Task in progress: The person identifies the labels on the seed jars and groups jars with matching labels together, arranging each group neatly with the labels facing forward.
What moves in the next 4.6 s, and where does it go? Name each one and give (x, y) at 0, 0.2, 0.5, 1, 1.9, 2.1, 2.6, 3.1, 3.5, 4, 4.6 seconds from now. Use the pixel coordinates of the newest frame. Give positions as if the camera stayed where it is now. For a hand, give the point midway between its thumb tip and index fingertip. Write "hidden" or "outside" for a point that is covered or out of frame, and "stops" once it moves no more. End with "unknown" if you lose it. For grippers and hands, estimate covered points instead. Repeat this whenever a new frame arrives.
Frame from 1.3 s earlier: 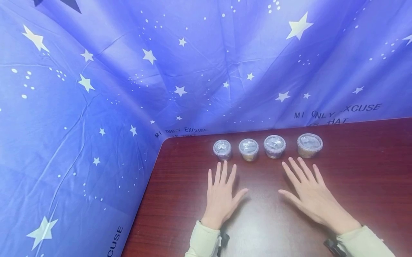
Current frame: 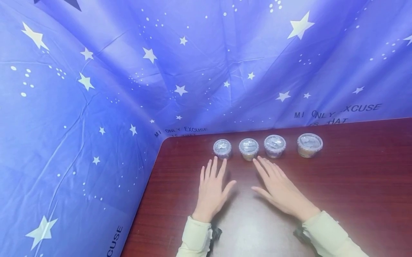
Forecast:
left hand: (233, 171) (230, 169) (227, 164) (221, 159) (216, 152) (216, 151) (217, 149) (218, 149) (217, 150) stops
right hand: (257, 174) (253, 172) (248, 170) (241, 165) (234, 155) (233, 154) stops

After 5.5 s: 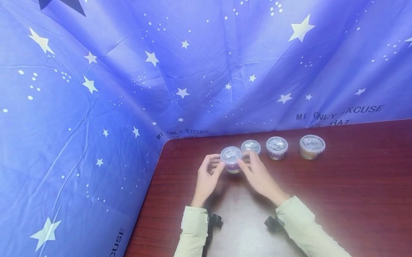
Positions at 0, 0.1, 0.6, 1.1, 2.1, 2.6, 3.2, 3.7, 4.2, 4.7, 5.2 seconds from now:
seed jar with purple label: (232, 160) (233, 161) (238, 163) (241, 164) (243, 167) (243, 167) (243, 167) (243, 167) (244, 167) (245, 168) (247, 169)
left hand: (225, 160) (227, 161) (232, 164) (234, 164) (239, 163) stops
right hand: (242, 158) (244, 159) (251, 160) (255, 160) stops

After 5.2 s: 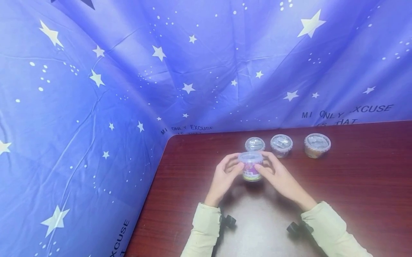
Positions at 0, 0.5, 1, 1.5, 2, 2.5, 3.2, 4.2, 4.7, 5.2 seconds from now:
left hand: (246, 160) (246, 160) (248, 160) (248, 160) (249, 161) (248, 160) (246, 164) (247, 169) (245, 165) (244, 158)
right hand: (260, 160) (262, 159) (263, 158) (264, 157) (264, 158) (263, 159) (260, 164) (258, 169) (263, 164) (268, 158)

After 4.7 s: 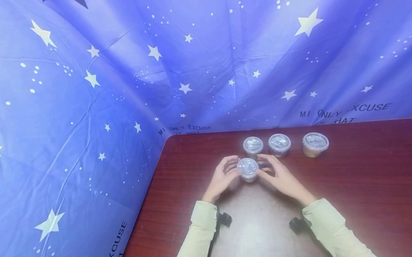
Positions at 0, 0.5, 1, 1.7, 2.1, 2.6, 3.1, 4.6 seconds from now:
left hand: (243, 165) (242, 158) (243, 153) (243, 149) (247, 146) (246, 147) (244, 144) (246, 149)
right hand: (261, 164) (266, 158) (267, 154) (263, 151) (264, 148) (261, 149) (259, 146) (267, 150)

